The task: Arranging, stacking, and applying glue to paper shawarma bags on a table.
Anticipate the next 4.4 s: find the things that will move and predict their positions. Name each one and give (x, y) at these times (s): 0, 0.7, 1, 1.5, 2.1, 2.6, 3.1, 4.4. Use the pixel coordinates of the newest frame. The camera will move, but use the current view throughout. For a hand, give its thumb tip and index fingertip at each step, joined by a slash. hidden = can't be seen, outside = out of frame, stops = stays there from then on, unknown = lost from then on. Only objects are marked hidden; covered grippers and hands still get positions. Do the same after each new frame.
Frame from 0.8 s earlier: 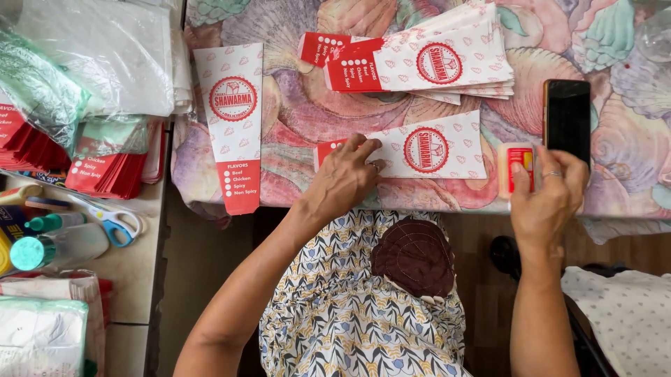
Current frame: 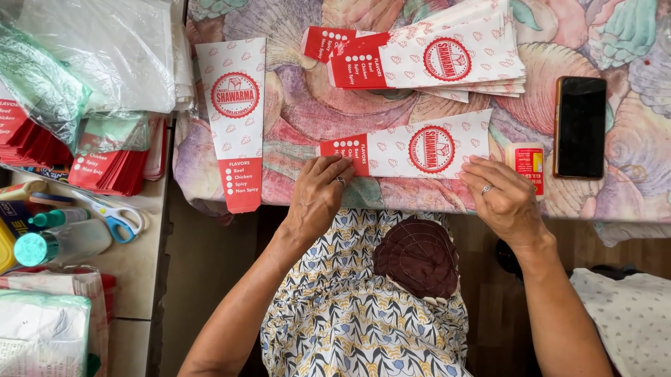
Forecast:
left hand: (349, 175)/(352, 174) (345, 176)/(352, 175) (370, 191)/(374, 170) (373, 195)/(375, 174) (402, 159)/(398, 162) (339, 162)/(339, 149) (378, 167)/(369, 133) (403, 190)/(395, 146)
right hand: (466, 176)/(460, 177) (464, 174)/(460, 178) (442, 194)/(441, 179) (419, 168)/(430, 165) (417, 172)/(437, 124) (416, 171)/(436, 121) (415, 171)/(454, 118) (437, 212)/(484, 174)

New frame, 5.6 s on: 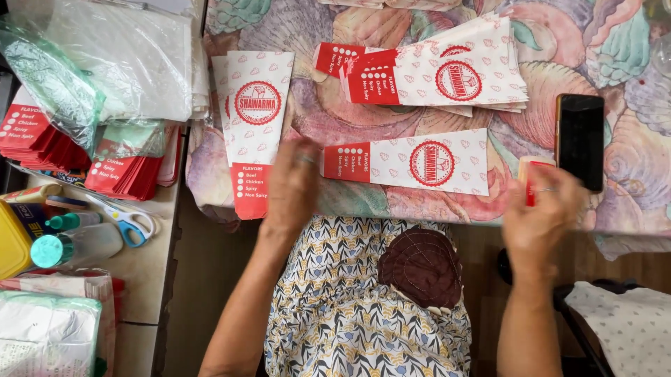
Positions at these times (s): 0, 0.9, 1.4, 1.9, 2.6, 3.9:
white glue bottle with red label: (537, 182) (505, 188) (550, 196) (441, 182) (493, 175) (531, 185)
red and white shawarma paper bag: (409, 162) (426, 160) (424, 161) (418, 152) (411, 163) (411, 160)
left hand: (311, 148)/(320, 147) (375, 145)/(367, 148) (373, 143)/(367, 146) (375, 144)/(366, 144) (381, 164)/(374, 160) (380, 179)/(394, 159)
right hand: (516, 181)/(529, 166) (498, 193)/(529, 185) (544, 197)/(577, 201) (435, 189)/(464, 181) (503, 175)/(531, 160) (417, 179)/(430, 139)

